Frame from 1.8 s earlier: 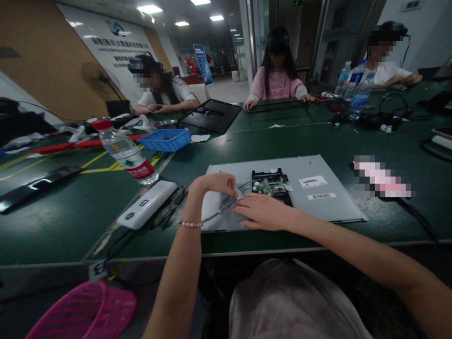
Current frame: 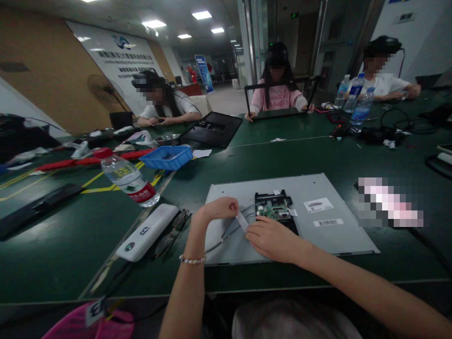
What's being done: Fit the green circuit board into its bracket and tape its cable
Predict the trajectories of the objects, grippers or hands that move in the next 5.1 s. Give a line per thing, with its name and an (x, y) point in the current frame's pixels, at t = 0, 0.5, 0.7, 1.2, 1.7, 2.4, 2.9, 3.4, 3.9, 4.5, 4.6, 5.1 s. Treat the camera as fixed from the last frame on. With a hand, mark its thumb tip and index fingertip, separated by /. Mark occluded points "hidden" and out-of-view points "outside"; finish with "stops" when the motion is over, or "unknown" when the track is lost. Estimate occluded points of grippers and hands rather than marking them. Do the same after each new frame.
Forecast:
long white tape strip: (242, 221) (245, 224) (246, 226) (245, 225) (247, 228) (243, 224) (242, 220) (235, 207) (231, 204) stops
short white tape piece: (293, 212) (293, 212) (293, 212) (293, 212) (293, 212) (295, 210) (296, 209) (307, 204) stops
small white tape tab: (277, 192) (277, 192) (277, 192) (277, 192) (277, 192) (277, 192) (277, 192) (277, 192) (280, 190) (290, 190) (292, 190) (300, 191)
left hand: (234, 214)/(236, 214) (238, 216)/(238, 214) (241, 221)/(238, 214) (236, 215)/(238, 215) (242, 220)/(239, 215) (238, 194)/(235, 197) (237, 208)/(240, 208) (232, 195)/(236, 191) (284, 195)/(281, 189) (296, 182)/(297, 183) (299, 188)/(300, 189) (278, 200)/(278, 182)
right hand: (250, 243)/(249, 242) (253, 243)/(252, 243) (254, 245)/(252, 243) (255, 245)/(251, 243) (255, 246)/(253, 244) (264, 228)/(254, 227) (299, 210)/(295, 207) (310, 202)/(310, 204) (309, 195)/(309, 195) (309, 196)/(308, 196) (309, 196)/(308, 196) (304, 193)/(303, 188)

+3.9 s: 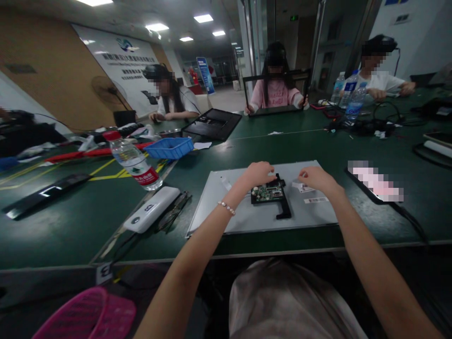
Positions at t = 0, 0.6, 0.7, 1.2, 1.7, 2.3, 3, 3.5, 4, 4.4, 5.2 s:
small white tape tab: (272, 174) (282, 175) (283, 175) (292, 175) (293, 174) (272, 174) hidden hidden hidden hidden hidden
left hand: (276, 178)/(273, 173) (287, 166)/(288, 167) (290, 171)/(291, 173) (270, 180)/(270, 166) (266, 197)/(265, 175) stops
right hand: (299, 178)/(299, 179) (299, 179)/(299, 179) (299, 179)/(299, 179) (295, 177)/(295, 172) (293, 175)/(292, 177) (273, 173)/(272, 175) (275, 178)/(272, 182) (275, 177)/(271, 181) (273, 177)/(270, 180) stops

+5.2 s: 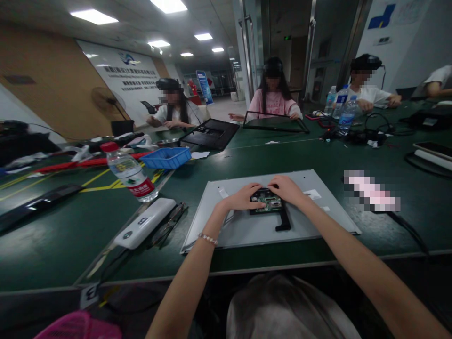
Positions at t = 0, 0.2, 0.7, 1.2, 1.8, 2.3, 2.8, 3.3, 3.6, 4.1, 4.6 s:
short white tape piece: hidden hidden hidden hidden hidden (294, 196) (290, 199) (287, 203) stops
left hand: (264, 208)/(264, 188) (264, 208)/(264, 188) (264, 207)/(264, 188) (264, 208)/(265, 189) (264, 207)/(264, 189) (265, 207)/(264, 188) (266, 204)/(266, 184) (283, 211)/(290, 206) stops
right hand: (269, 187)/(268, 190) (270, 187)/(268, 189) (271, 188)/(267, 189) (271, 186)/(268, 187) (274, 184)/(270, 183) (298, 196)/(294, 194) (293, 196)/(290, 196) (291, 200)/(287, 201) (292, 201)/(289, 201) (291, 195)/(290, 197) (290, 192)/(289, 196)

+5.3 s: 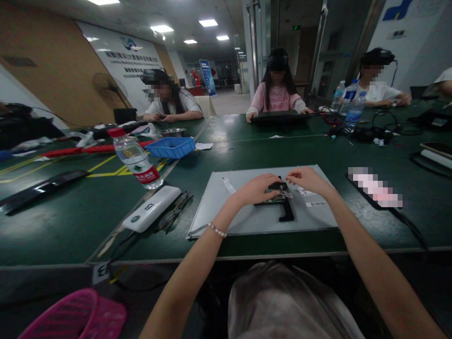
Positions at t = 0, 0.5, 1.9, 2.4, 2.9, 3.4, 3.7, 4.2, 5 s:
long white tape strip: (230, 186) (231, 188) (239, 200) (240, 202) (240, 202) (240, 200) (238, 200) (237, 198) (234, 190)
short white tape piece: (288, 194) (288, 194) (288, 194) (288, 194) (288, 194) (288, 194) (288, 194) (285, 192) (299, 190)
left hand: (279, 193)/(283, 184) (230, 182)/(230, 172) (235, 194)/(238, 193) (242, 202)/(241, 201) (239, 199)/(235, 198) (237, 197)/(234, 197) (234, 196)/(233, 196) (233, 191)/(235, 186) (230, 180)/(235, 171)
right hand: (289, 179)/(287, 183) (283, 178)/(280, 180) (252, 211)/(245, 214) (249, 220)/(243, 217) (249, 224)/(246, 222) (247, 222)/(245, 221) (247, 224)/(240, 223) (286, 192)/(279, 190) (300, 191)/(297, 190)

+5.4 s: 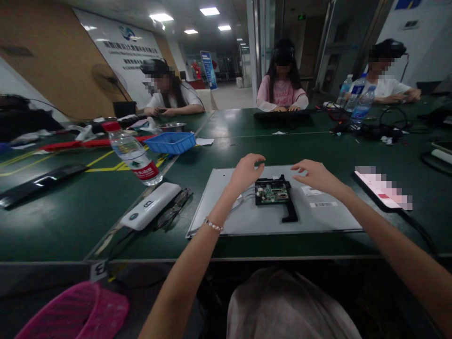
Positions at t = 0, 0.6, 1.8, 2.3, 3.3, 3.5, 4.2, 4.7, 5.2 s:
long white tape strip: hidden hidden hidden hidden (237, 190) (237, 192) (238, 192) (240, 193) (244, 199)
left hand: (263, 165)/(266, 161) (259, 179)/(262, 177) (262, 180)/(264, 180) (262, 180)/(264, 179) (237, 183)/(238, 181) (236, 183)/(238, 184) (235, 184)/(238, 185) (236, 183)/(239, 184) (241, 187)/(241, 188)
right hand: (295, 176)/(292, 171) (276, 176)/(274, 174) (280, 174)/(276, 175) (279, 179)/(275, 180) (278, 179)/(276, 180) (278, 178)/(275, 181) (279, 175)/(276, 178) (278, 177)/(278, 180) (268, 181)/(264, 182)

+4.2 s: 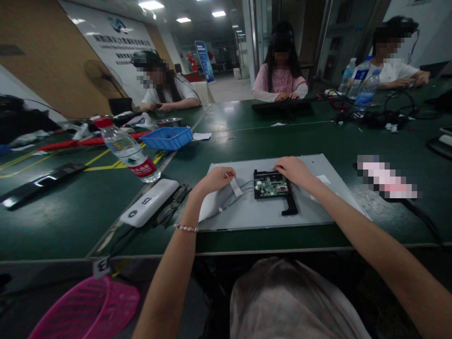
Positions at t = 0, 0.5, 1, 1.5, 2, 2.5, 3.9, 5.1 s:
long white tape strip: (236, 186) (238, 187) (242, 194) (234, 194) stops
short white tape piece: hidden (306, 183) (306, 183) (306, 183) (306, 183) (306, 183) (308, 182) (294, 188)
left hand: (232, 178)/(236, 179) (233, 177)/(236, 178) (238, 181)/(238, 182) (235, 187)/(237, 186) (234, 188)/(237, 185) (239, 185)/(240, 182) (248, 171)/(245, 178) (290, 191)/(296, 189)
right hand: (277, 168)/(275, 170) (276, 169)/(276, 173) (265, 174)/(261, 176) (244, 224)/(239, 216) (244, 225)/(242, 216) (245, 225)/(242, 215) (315, 185)/(309, 178) (293, 187)/(297, 187)

